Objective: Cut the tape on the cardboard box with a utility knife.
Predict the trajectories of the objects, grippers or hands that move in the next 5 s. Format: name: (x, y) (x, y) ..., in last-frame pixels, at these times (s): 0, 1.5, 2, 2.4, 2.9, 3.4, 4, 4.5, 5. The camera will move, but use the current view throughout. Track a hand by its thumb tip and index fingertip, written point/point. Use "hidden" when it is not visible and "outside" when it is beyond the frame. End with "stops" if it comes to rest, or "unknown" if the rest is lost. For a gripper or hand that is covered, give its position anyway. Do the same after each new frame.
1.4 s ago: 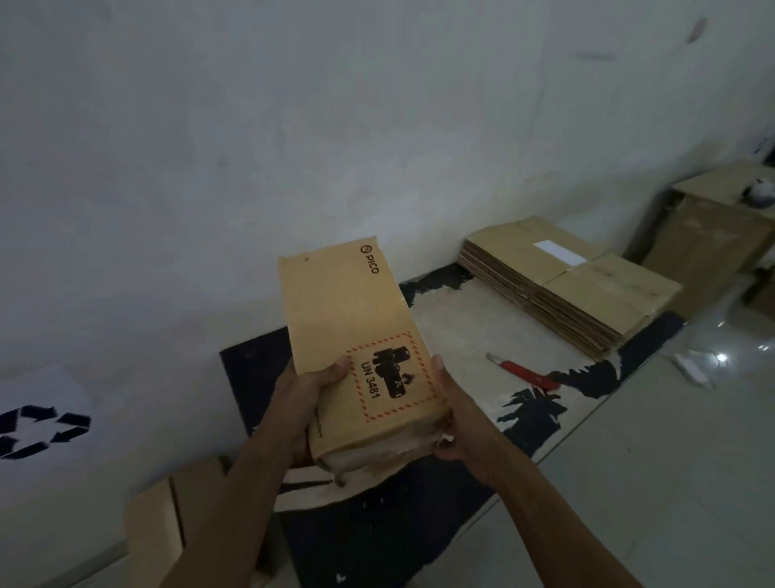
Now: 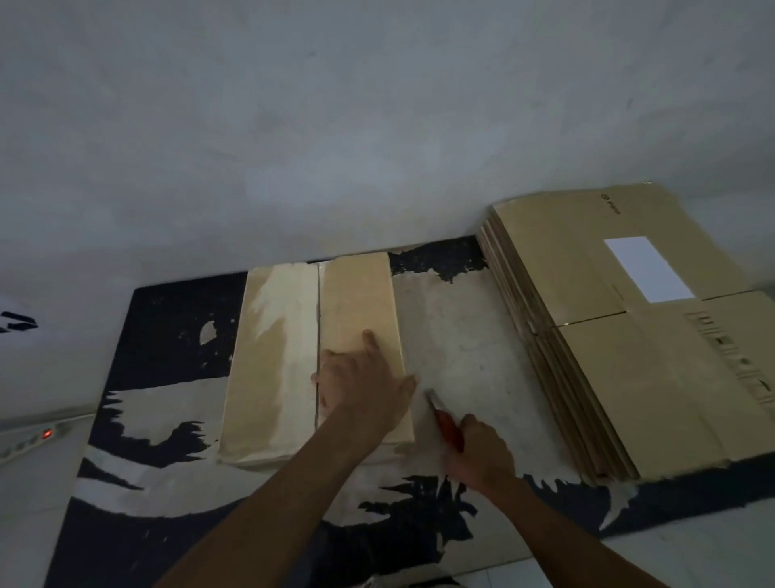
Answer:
brown PICO cardboard box with UN 3481 label: (315, 358) (312, 398) (312, 397) (315, 398) (311, 394) (300, 392) (302, 395) (298, 405) (272, 418)
red utility knife: (447, 424) (226, 345) (212, 341) (240, 363) (334, 416) (359, 427) (396, 452) (431, 470) (365, 498)
left hand: (414, 372)/(363, 326) (198, 341)/(208, 354) (198, 338)/(207, 355) (197, 341)/(206, 352) (199, 341)/(205, 359) (302, 380)/(283, 353) (314, 397)/(293, 364) (351, 488)/(315, 412) (289, 503)/(282, 446)
right hand: (445, 437)/(460, 439) (256, 352)/(244, 330) (248, 345)/(238, 316) (269, 366)/(263, 343) (358, 428)/(338, 386) (391, 448)/(364, 393) (427, 478)/(398, 416) (443, 482)/(427, 472) (368, 501)/(351, 472)

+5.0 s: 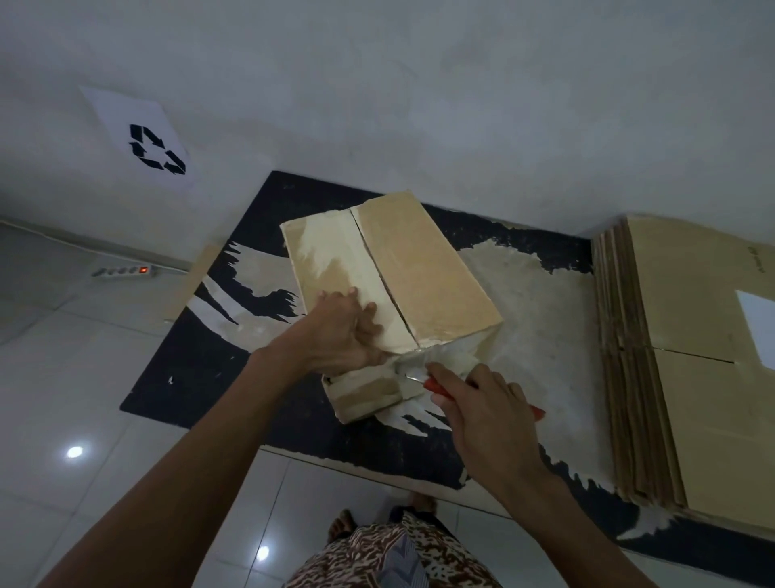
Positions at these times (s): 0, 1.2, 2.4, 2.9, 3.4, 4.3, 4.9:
brown PICO cardboard box with UN 3481 label: (387, 297) (386, 301) (391, 298) (396, 296) (377, 312) (437, 309) (420, 310)
red utility knife: (446, 389) (470, 386) (512, 362) (513, 344) (487, 377) (559, 291) (472, 415)
left hand: (390, 360)/(376, 329) (376, 379)/(377, 340) (453, 304)/(420, 309) (434, 296)/(413, 329) (393, 280)/(310, 259) (429, 315)/(358, 239) (317, 295)/(302, 285)
right hand: (440, 397)/(436, 368) (475, 402)/(469, 377) (493, 350)/(490, 362) (471, 349)/(506, 363) (447, 402)/(461, 389) (523, 288)/(542, 309) (447, 418)/(482, 445)

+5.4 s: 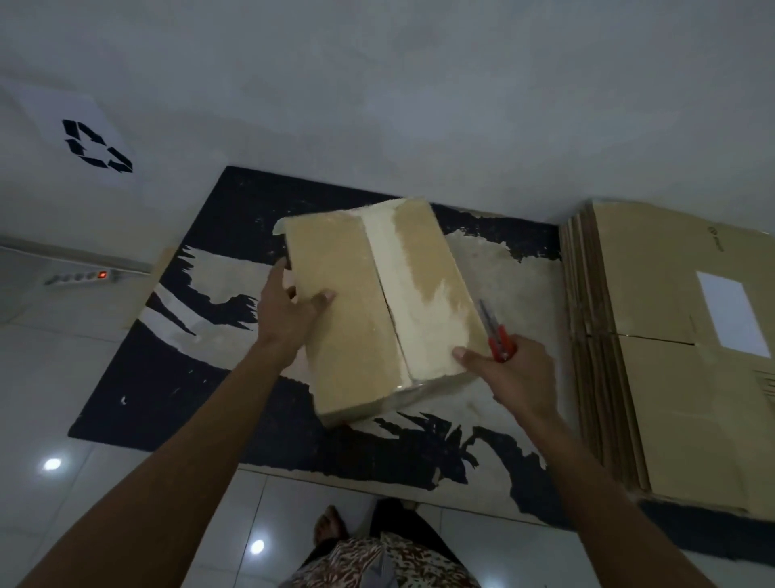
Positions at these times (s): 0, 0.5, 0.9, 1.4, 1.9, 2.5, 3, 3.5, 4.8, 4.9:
brown PICO cardboard box with UN 3481 label: (381, 309) (387, 315) (392, 310) (390, 309) (391, 308) (390, 311) (391, 311) (393, 317) (395, 312) (397, 312)
red utility knife: (499, 339) (467, 385) (407, 444) (397, 415) (413, 413) (458, 428) (417, 440) (419, 424) (490, 416) (493, 430)
left hand: (332, 288)/(293, 258) (349, 428)/(355, 324) (356, 376)/(356, 331) (358, 366)/(351, 335) (355, 371)/(352, 343) (356, 379)/(349, 360) (361, 371)/(352, 353) (356, 387)/(356, 365) (429, 326)/(419, 343) (430, 320)/(425, 333)
right hand: (457, 350)/(485, 366) (448, 380)/(461, 388) (396, 437)/(415, 433) (392, 399)/(415, 394) (404, 406)/(423, 387) (450, 405)/(468, 392) (406, 418)/(426, 418) (411, 403)/(435, 404) (477, 404)/(496, 416) (476, 415)/(488, 436)

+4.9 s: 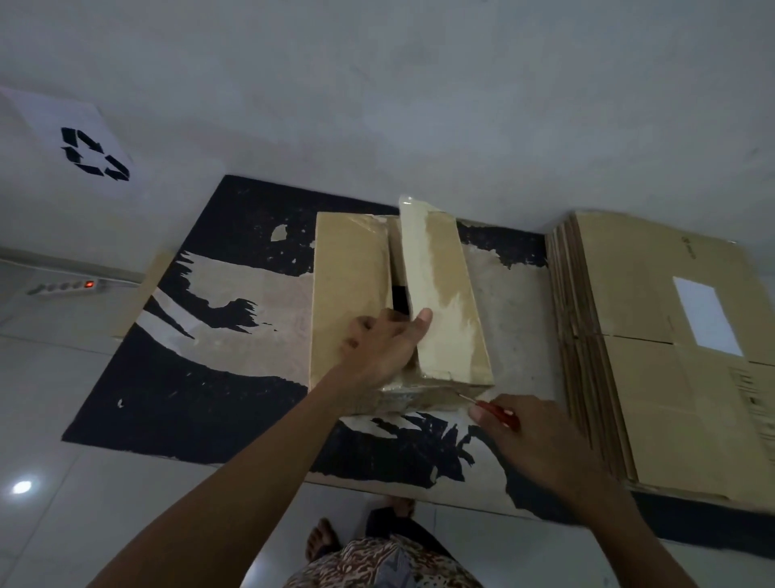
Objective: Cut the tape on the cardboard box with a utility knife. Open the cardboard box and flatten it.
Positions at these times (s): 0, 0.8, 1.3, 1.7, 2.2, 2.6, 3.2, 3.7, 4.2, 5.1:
brown PICO cardboard box with UN 3481 label: (400, 308) (376, 313) (399, 313) (402, 312) (365, 328) (356, 334) (362, 347) (370, 339) (369, 319) (387, 304)
red utility knife: (494, 412) (496, 448) (495, 440) stops
left hand: (431, 315)/(425, 329) (271, 318)/(268, 316) (323, 312)/(316, 335) (333, 314)/(303, 316) (412, 284)/(393, 305) (368, 429)/(367, 412) (390, 325)/(389, 322) (387, 240)/(383, 223) (477, 297)/(453, 297) (322, 235)/(350, 258)
right hand: (475, 404)/(486, 427) (492, 404)/(489, 416) (384, 352)/(406, 310) (536, 312)/(542, 312) (498, 320)/(463, 366) (453, 362)/(458, 364) (449, 335)/(461, 317) (452, 334)/(463, 310) (444, 338)/(455, 315) (506, 272)/(481, 278)

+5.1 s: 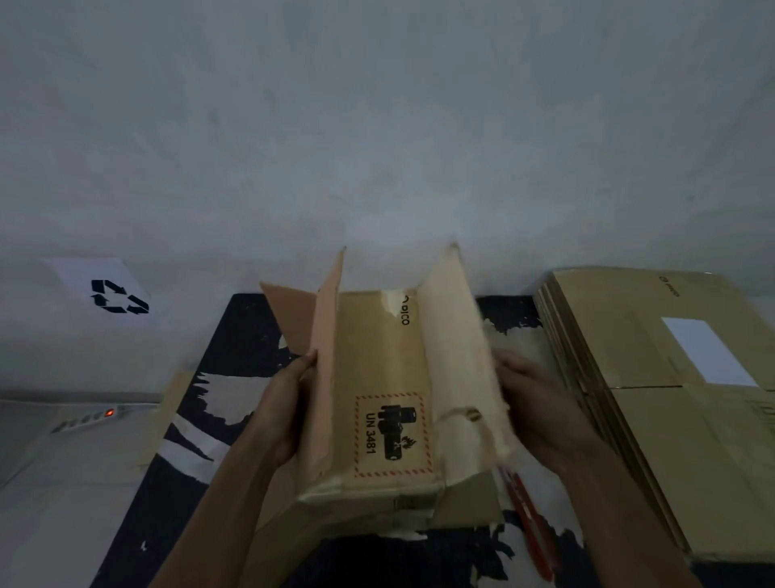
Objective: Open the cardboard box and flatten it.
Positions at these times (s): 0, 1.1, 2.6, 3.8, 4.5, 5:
brown PICO cardboard box with UN 3481 label: (385, 406) (363, 407) (375, 420) (375, 419) (378, 410) (378, 404)
left hand: (319, 352)/(347, 367) (361, 327)/(343, 335) (377, 478)/(359, 447) (364, 427)/(352, 402) (367, 383)/(350, 362) (366, 326)/(347, 308)
right hand: (485, 360)/(466, 367) (414, 395)/(429, 416) (394, 482)/(409, 441) (385, 406)/(398, 378) (376, 335)/(386, 312) (375, 330)/(387, 310)

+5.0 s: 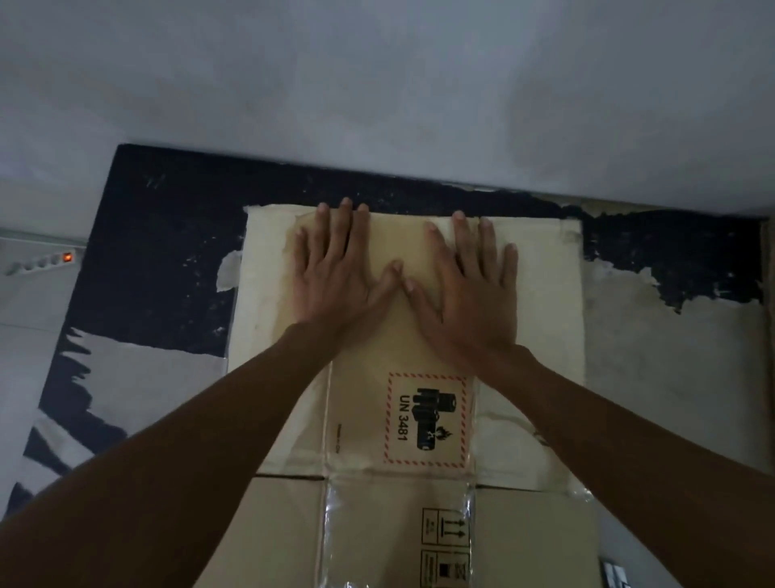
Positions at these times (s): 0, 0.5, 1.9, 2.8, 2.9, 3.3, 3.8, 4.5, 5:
brown PICO cardboard box with UN 3481 label: (402, 436) (404, 431) (381, 516) outside outside outside outside outside outside
left hand: (393, 261)/(356, 208) (383, 268)/(307, 199) (198, 443)/(202, 421) unknown
right hand: (411, 278)/(440, 225) (432, 287)/(484, 231) (544, 441)/(544, 423) unknown

